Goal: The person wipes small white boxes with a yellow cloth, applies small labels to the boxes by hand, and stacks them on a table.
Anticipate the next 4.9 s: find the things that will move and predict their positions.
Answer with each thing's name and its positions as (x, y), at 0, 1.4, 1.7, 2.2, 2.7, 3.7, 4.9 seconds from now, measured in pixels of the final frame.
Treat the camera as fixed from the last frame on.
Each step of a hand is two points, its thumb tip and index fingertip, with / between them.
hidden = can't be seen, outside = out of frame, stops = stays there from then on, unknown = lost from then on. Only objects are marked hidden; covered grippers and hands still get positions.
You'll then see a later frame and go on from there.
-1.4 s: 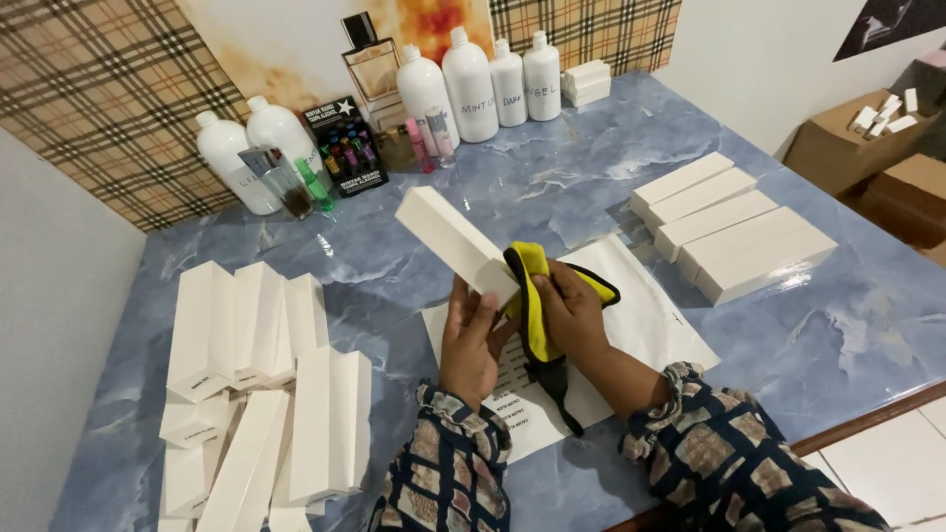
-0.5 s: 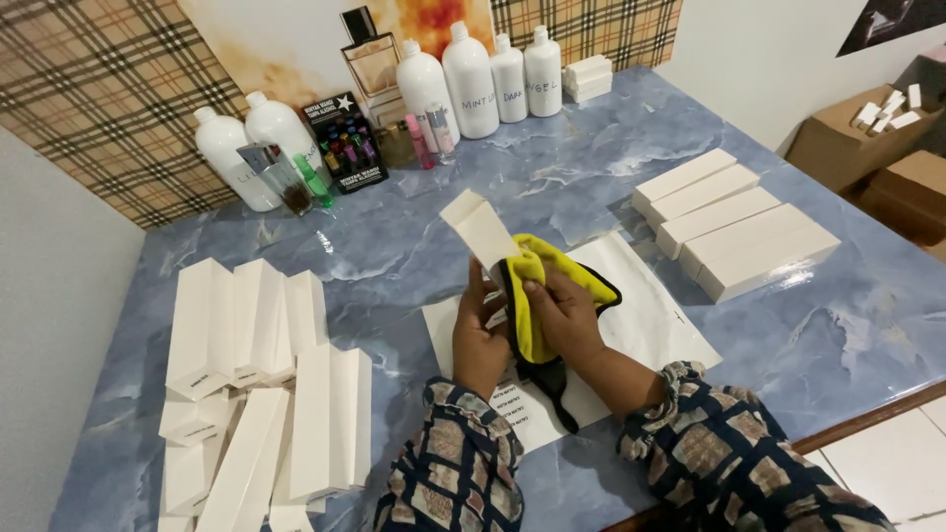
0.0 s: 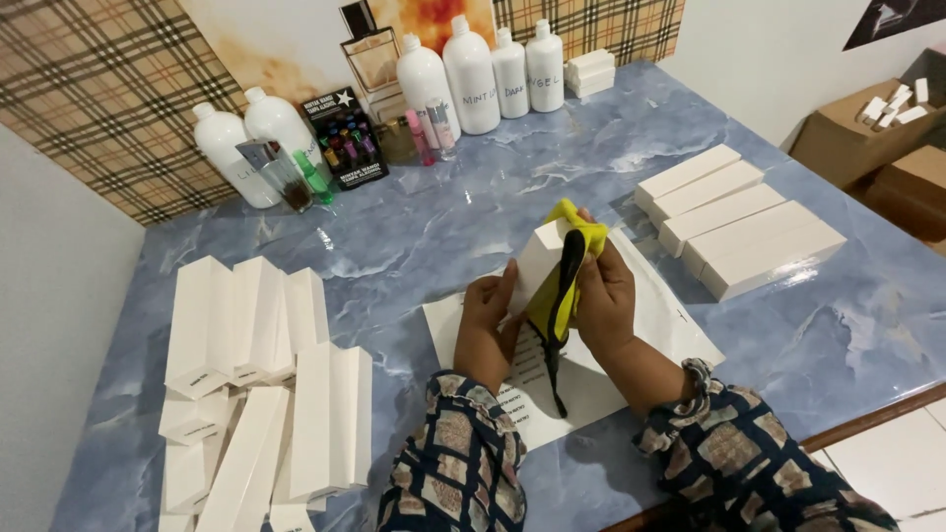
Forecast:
long white box: (538, 263) (496, 229) (552, 270) (521, 245) (482, 235) (515, 286) (512, 234)
yellow cloth with black trim: (569, 281) (549, 294) (584, 273) (566, 289) (556, 298) (559, 285) (565, 292)
left hand: (517, 316)/(507, 261) (521, 310)/(483, 266) (551, 334)/(524, 280) (525, 307)/(512, 268) (505, 296)/(472, 261) (498, 305)/(494, 272) (511, 304)/(498, 269)
right hand: (588, 251)/(573, 226) (524, 287)/(523, 245) (596, 256)/(624, 212) (563, 263)/(557, 238) (525, 289)/(517, 248) (574, 251)/(556, 246) (543, 279)/(536, 249)

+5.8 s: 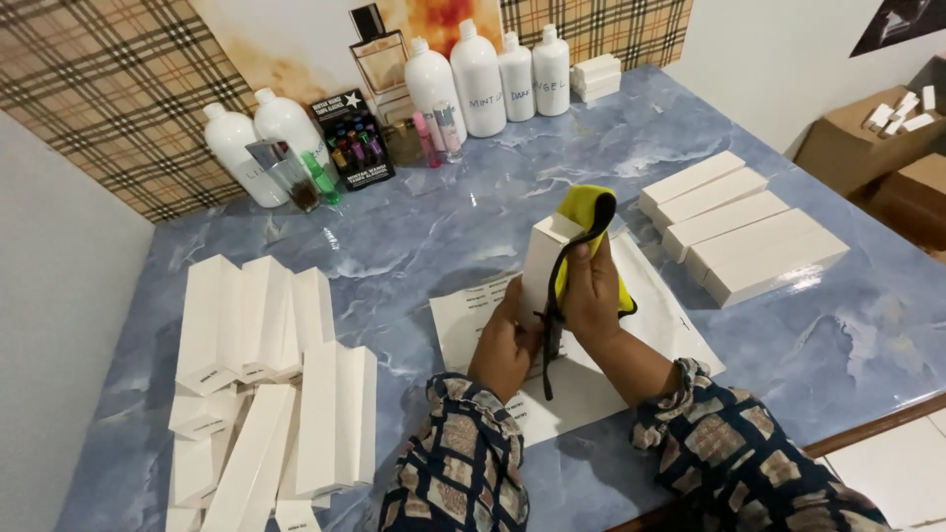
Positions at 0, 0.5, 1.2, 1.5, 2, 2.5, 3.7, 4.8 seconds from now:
long white box: (544, 266) (470, 212) (451, 228) (497, 243) (465, 253) (470, 221) (421, 232) (480, 267)
yellow cloth with black trim: (591, 248) (534, 247) (525, 267) (542, 271) (533, 266) (509, 260) (496, 267) (550, 233)
left hand: (536, 323)/(514, 274) (494, 281)/(471, 243) (468, 280)/(458, 253) (509, 296)/(482, 255) (498, 287)/(478, 260) (491, 282)/(465, 250) (464, 270)/(461, 243) (492, 289)/(462, 257)
right hand: (584, 246)/(584, 212) (496, 249)/(501, 201) (501, 279)/(483, 244) (523, 259)/(540, 212) (534, 241)/(525, 255) (490, 285)/(477, 252) (472, 319)/(458, 262) (552, 255)/(535, 213)

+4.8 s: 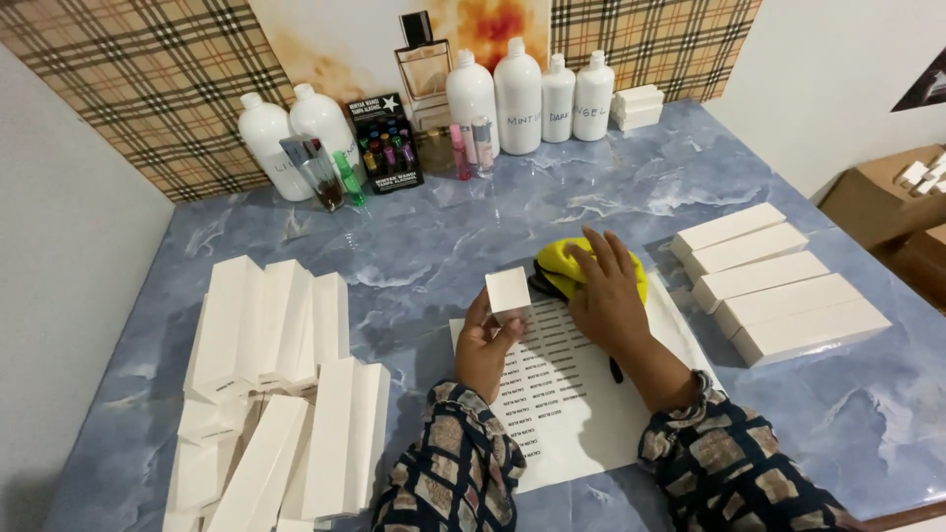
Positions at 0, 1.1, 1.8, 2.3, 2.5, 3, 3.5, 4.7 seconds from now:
long white box: (508, 297) (545, 285) (536, 282) (516, 294) (523, 306) (535, 292) (510, 256) (503, 247)
white sheet of printed labels: (547, 387) (547, 387) (547, 387) (547, 387) (547, 387) (547, 387) (547, 387) (528, 398)
left hand: (518, 322)/(491, 284) (500, 322)/(489, 298) (532, 346)/(515, 294) (525, 335)/(513, 299) (524, 330)/(510, 285) (522, 330)/(504, 284) (466, 343)/(437, 305) (496, 359)/(444, 304)
right hand: (583, 293)/(571, 249) (565, 272)/(570, 255) (552, 293)/(554, 249) (534, 318)/(540, 270) (536, 320)/(530, 277) (537, 308)/(539, 265) (516, 280)/(524, 233) (515, 352)/(511, 339)

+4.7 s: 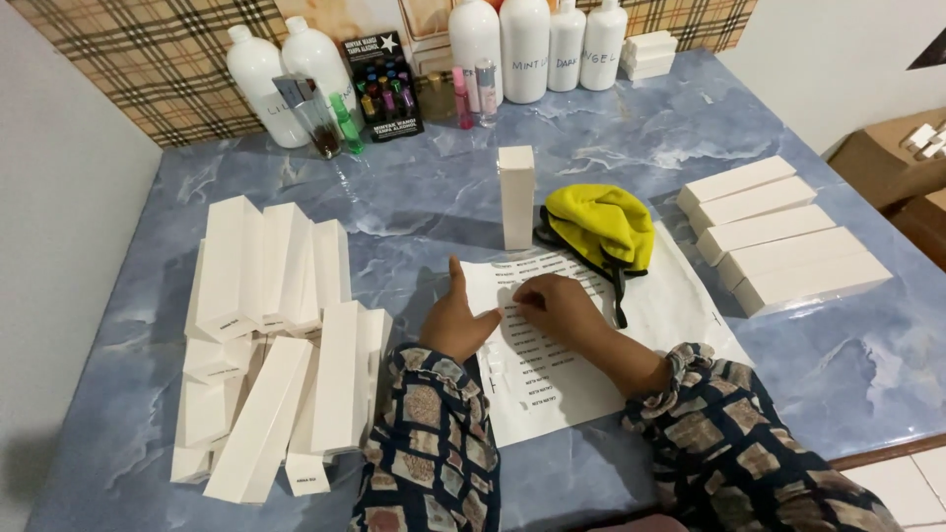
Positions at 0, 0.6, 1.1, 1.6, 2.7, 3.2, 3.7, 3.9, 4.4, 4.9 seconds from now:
small printed label: (514, 306) (514, 306) (514, 306) (513, 310) (514, 313) (516, 311) (517, 310) (514, 311) (546, 268) (534, 269)
left hand: (505, 313)/(451, 257) (504, 310)/(450, 258) (507, 309)/(461, 254) (505, 308)/(463, 249) (507, 309)/(466, 253) (508, 311)/(468, 255) (507, 314)/(466, 257) (505, 314)/(463, 259) (504, 309)/(449, 256) (511, 277)/(492, 236)
right hand: (522, 308)/(518, 295) (521, 313)/(516, 304) (512, 308)/(519, 308) (512, 311)/(518, 310) (510, 311)/(516, 308) (517, 308)/(520, 309) (517, 307)/(518, 309) (516, 308)/(519, 307) (552, 260)/(545, 264) (551, 259)/(541, 261)

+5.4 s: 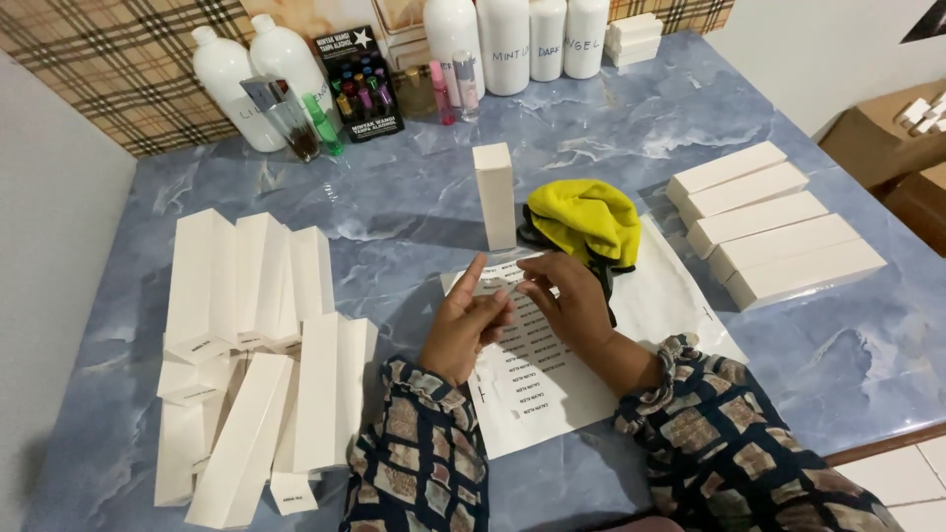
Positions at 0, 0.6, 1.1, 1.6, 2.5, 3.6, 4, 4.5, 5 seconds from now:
long white box: (495, 197) (495, 197) (495, 197) (506, 193) (487, 203) (508, 210) (513, 212) (482, 186) (497, 212)
small printed label: (511, 288) (511, 286) (538, 172) (517, 185) (514, 210) hidden hidden hidden (498, 213)
left hand: (503, 295)/(479, 260) (503, 301)/(480, 235) (498, 197)/(428, 130) (504, 209)/(456, 149) (512, 217)/(482, 174) (499, 232)/(488, 183) (482, 230)/(464, 186) (489, 236)/(453, 196) (484, 242)/(468, 200)
right hand: (518, 281)/(519, 260) (516, 284)/(514, 251) (545, 167)/(553, 131) (539, 183)/(548, 136) (523, 219)/(546, 138) (536, 191)/(518, 179) (514, 230)/(524, 166) (527, 219)/(502, 208) (504, 231)/(511, 192)

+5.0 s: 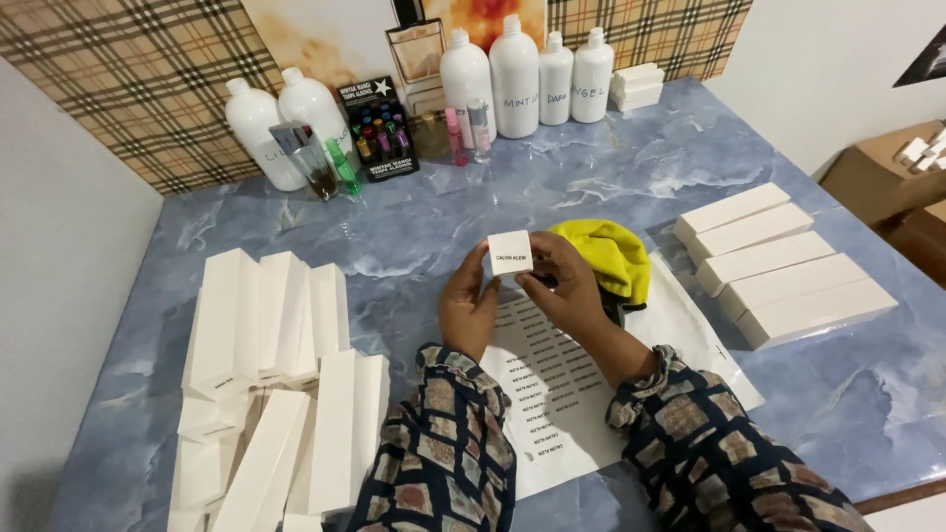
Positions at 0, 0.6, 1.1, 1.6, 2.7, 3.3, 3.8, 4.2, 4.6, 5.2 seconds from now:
long white box: (510, 256) (487, 257) (417, 282) (393, 269) (367, 308) stops
small printed label: (511, 257) (481, 269) (422, 307) hidden (391, 352) (391, 352) (391, 352) (391, 352) (391, 352) hidden
left hand: (497, 284)/(481, 244) (467, 270)/(470, 232) (394, 298)/(395, 270) (405, 321)/(391, 284) (447, 315)/(445, 287) (544, 348)/(530, 312) (546, 345)/(533, 311) (567, 316)/(540, 263) (701, 205)/(660, 174) (715, 244)/(673, 230)
right hand: (517, 274)/(524, 237) (522, 272)/(511, 235) (441, 265)/(433, 256) (410, 302)/(412, 274) (447, 307)/(422, 268) (553, 341)/(546, 318) (558, 342)/(547, 316) (579, 322)/(566, 302) (768, 151)/(768, 125) (750, 196)/(778, 187)

